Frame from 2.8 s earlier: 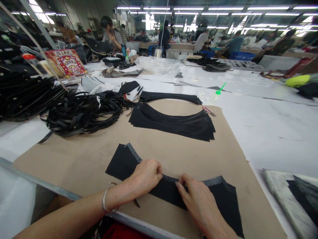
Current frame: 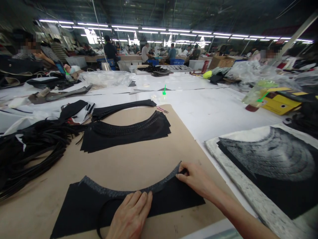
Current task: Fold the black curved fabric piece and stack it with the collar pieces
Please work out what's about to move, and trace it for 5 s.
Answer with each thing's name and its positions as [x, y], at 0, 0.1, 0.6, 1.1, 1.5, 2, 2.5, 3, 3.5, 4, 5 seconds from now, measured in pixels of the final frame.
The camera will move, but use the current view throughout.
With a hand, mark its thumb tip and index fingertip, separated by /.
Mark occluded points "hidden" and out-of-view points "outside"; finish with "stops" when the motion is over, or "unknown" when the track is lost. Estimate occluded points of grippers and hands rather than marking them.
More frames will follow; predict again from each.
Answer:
black curved fabric piece: [152, 202] [154, 202] [156, 203] [157, 201] [142, 201] [143, 208] [128, 211] [131, 210] [130, 210] [129, 210] [122, 209]
narrow black strip: [147, 194] [147, 194] [147, 194] [147, 193] [144, 194] [140, 198] [129, 200] [130, 199] [130, 199] [129, 198] [121, 199]
left hand: [136, 211]/[152, 195] [139, 210]/[152, 195] [141, 206]/[158, 189] [147, 204]/[159, 190] [150, 206]/[159, 189] [143, 214]/[145, 204] [95, 210]/[98, 208] [97, 202]/[102, 195] [95, 198]/[101, 195] [97, 197]/[102, 194] [87, 187]/[89, 184]
right hand: [179, 175]/[180, 176] [181, 174]/[180, 175] [180, 173]/[179, 173] [183, 169]/[182, 170] [182, 168]/[181, 169] [145, 195]/[140, 199] [144, 201]/[131, 198] [148, 200]/[130, 199] [151, 200]/[131, 198] [150, 201]/[130, 199] [120, 209]/[104, 198]

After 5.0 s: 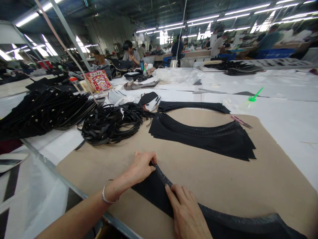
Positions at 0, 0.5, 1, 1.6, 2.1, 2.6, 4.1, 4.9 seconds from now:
black curved fabric piece: [181, 211] [182, 210] [183, 209] [181, 206] [178, 205] [180, 205] [178, 202] [175, 200]
left hand: [154, 167]/[155, 165] [154, 167]/[155, 163] [150, 162]/[153, 164] [150, 160]/[152, 160] [143, 169]/[153, 165] [146, 160]/[158, 158] [139, 160]/[150, 163] [140, 161]/[149, 161]
right hand: [178, 209]/[165, 186] [170, 199]/[159, 178] [166, 194]/[157, 175] [166, 192]/[157, 175] [165, 193]/[156, 175] [159, 174]/[158, 166] [162, 179]/[153, 165] [158, 174]/[151, 159]

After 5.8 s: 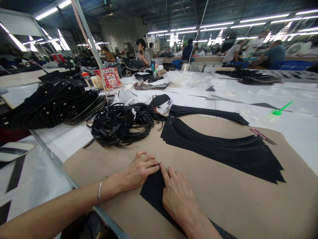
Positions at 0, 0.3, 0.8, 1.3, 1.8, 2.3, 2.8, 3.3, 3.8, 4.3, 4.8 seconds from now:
black curved fabric piece: [194, 222] [195, 225] [208, 237] outside outside outside outside outside outside outside outside
left hand: [153, 170]/[161, 169] [151, 169]/[161, 169] [165, 178]/[174, 180] [162, 180]/[174, 186] [162, 188]/[179, 194] [166, 197]/[183, 201] [171, 202]/[190, 207] [194, 234]/[211, 229] [202, 236]/[225, 238] outside outside
right hand: [169, 186]/[162, 165] [170, 185]/[164, 162] [176, 190]/[171, 179] [181, 195]/[175, 192] [188, 205]/[178, 203] [202, 221]/[190, 219] [220, 238]/[207, 235] outside outside outside outside

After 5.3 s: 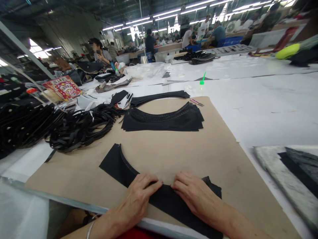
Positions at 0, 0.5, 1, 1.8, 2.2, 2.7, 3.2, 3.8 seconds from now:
black curved fabric piece: [157, 196] [156, 198] [149, 193] [146, 186] [146, 185] [149, 189] [139, 186] [138, 185]
left hand: [151, 189]/[165, 185] [150, 194]/[163, 188] [147, 193]/[163, 185] [159, 194]/[173, 191] [167, 196]/[184, 193] [173, 200]/[189, 193] [162, 196]/[174, 183] [135, 181]/[145, 171]
right hand: [178, 188]/[175, 195] [172, 190]/[169, 194] [177, 194]/[174, 198] [196, 197]/[191, 199] [203, 202]/[192, 196] [222, 205]/[202, 194] [208, 203]/[187, 186] unknown

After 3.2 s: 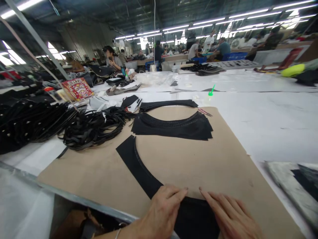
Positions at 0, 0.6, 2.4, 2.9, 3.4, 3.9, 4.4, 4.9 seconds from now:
black curved fabric piece: [155, 190] [151, 189] [165, 129] [180, 129] [202, 130] stops
left hand: [176, 202]/[188, 190] [148, 184]/[157, 175] [136, 120]/[133, 115] unknown

